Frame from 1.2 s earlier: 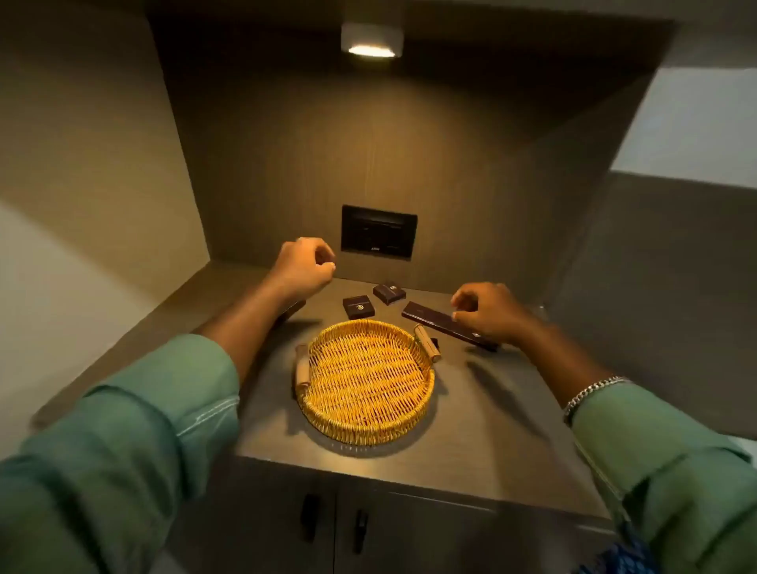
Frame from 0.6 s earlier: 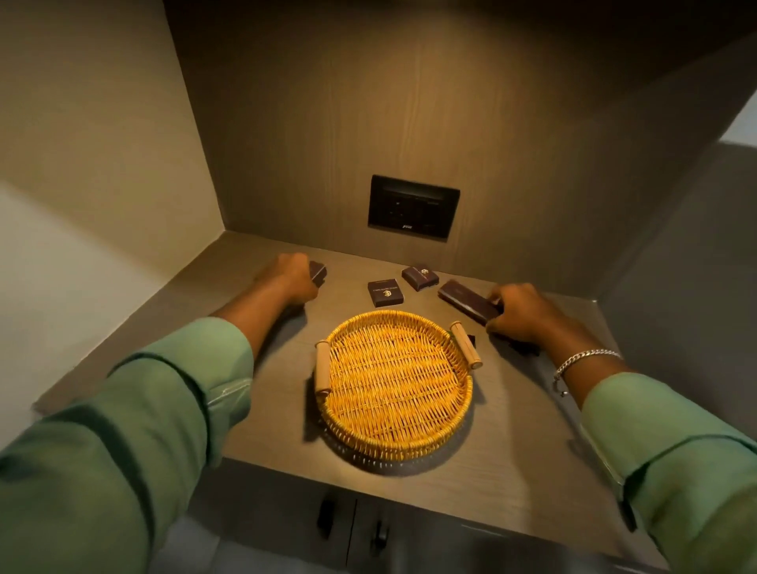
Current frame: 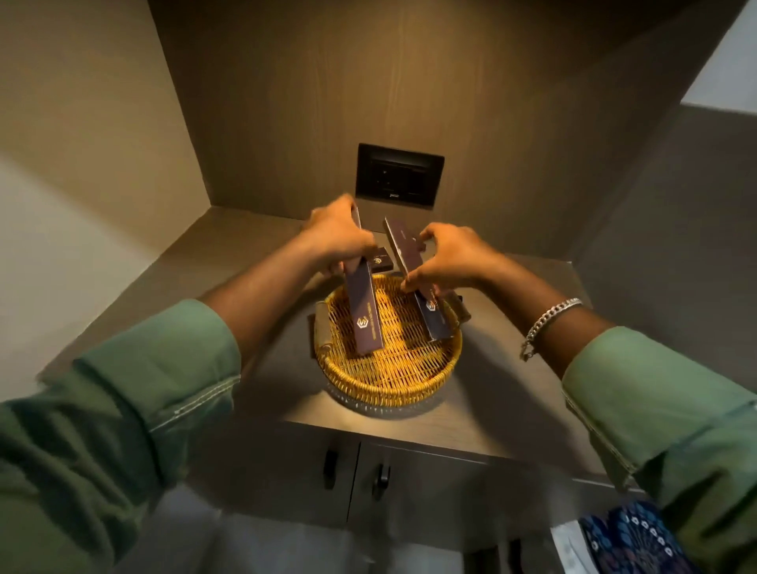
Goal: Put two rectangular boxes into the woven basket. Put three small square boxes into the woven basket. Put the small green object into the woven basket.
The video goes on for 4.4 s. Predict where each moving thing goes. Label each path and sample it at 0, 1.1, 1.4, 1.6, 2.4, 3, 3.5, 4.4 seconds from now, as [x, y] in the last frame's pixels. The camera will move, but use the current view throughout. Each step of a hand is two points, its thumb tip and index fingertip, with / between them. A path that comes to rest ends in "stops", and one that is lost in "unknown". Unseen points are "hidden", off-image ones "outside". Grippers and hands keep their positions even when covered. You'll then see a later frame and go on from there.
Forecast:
long brown rectangular box: [361, 296] [342, 334] [343, 335] [345, 335] [342, 316] stops
long brown rectangular box: [415, 279] [413, 315] stops
small brown square box: [380, 259] [380, 259] [380, 259] [380, 259] [384, 243] [381, 308] [387, 323] [388, 332]
small brown square box: [408, 244] [408, 244] [408, 244] [408, 244] [408, 244] [401, 245] [419, 321] [388, 368]
left hand: [374, 250]/[361, 216] [360, 312]/[340, 265] [362, 312]/[340, 261] [370, 298]/[343, 241] [381, 253]/[388, 231] [386, 319]/[389, 293] [387, 343]/[392, 314] [384, 347]/[394, 310]
right hand: [404, 286]/[413, 242] [396, 326]/[413, 280] [396, 325]/[418, 290] [398, 322]/[416, 292] [442, 245]/[446, 235] [394, 251]/[405, 240] [399, 342]/[420, 312] [440, 316]/[436, 313]

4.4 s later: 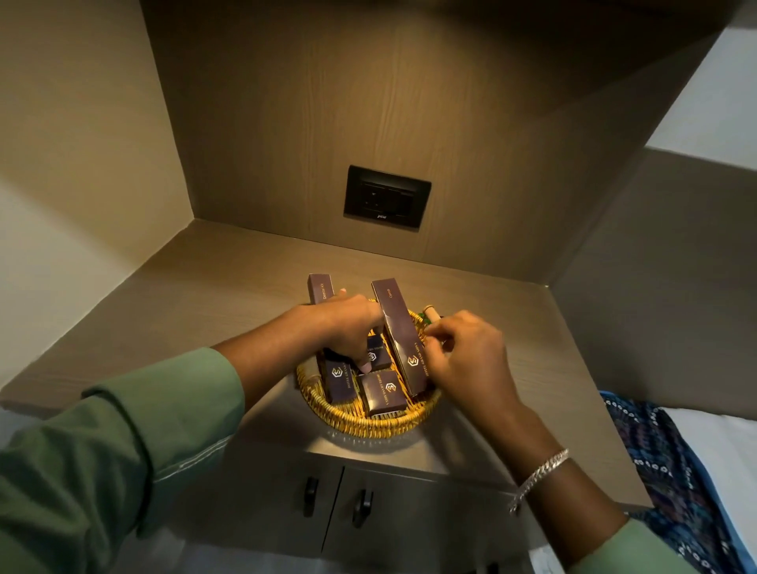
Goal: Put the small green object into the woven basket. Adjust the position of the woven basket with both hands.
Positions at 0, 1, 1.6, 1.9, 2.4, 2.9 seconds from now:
small green bottle with black cap: [425, 317] [413, 270] [359, 323] stops
round yellow woven basket: [369, 374] [369, 374] [369, 374] [369, 374] [369, 374] [370, 357]
left hand: [371, 367]/[381, 330] [325, 353]/[321, 345] [321, 353]/[318, 345] [323, 351]/[319, 343] [323, 350]/[319, 345] [310, 327]/[311, 326]
right hand: [428, 338]/[424, 335] [416, 276]/[412, 264] [364, 320]/[355, 312] [362, 325]/[351, 314] [399, 299]/[403, 279] [441, 335]/[440, 346]

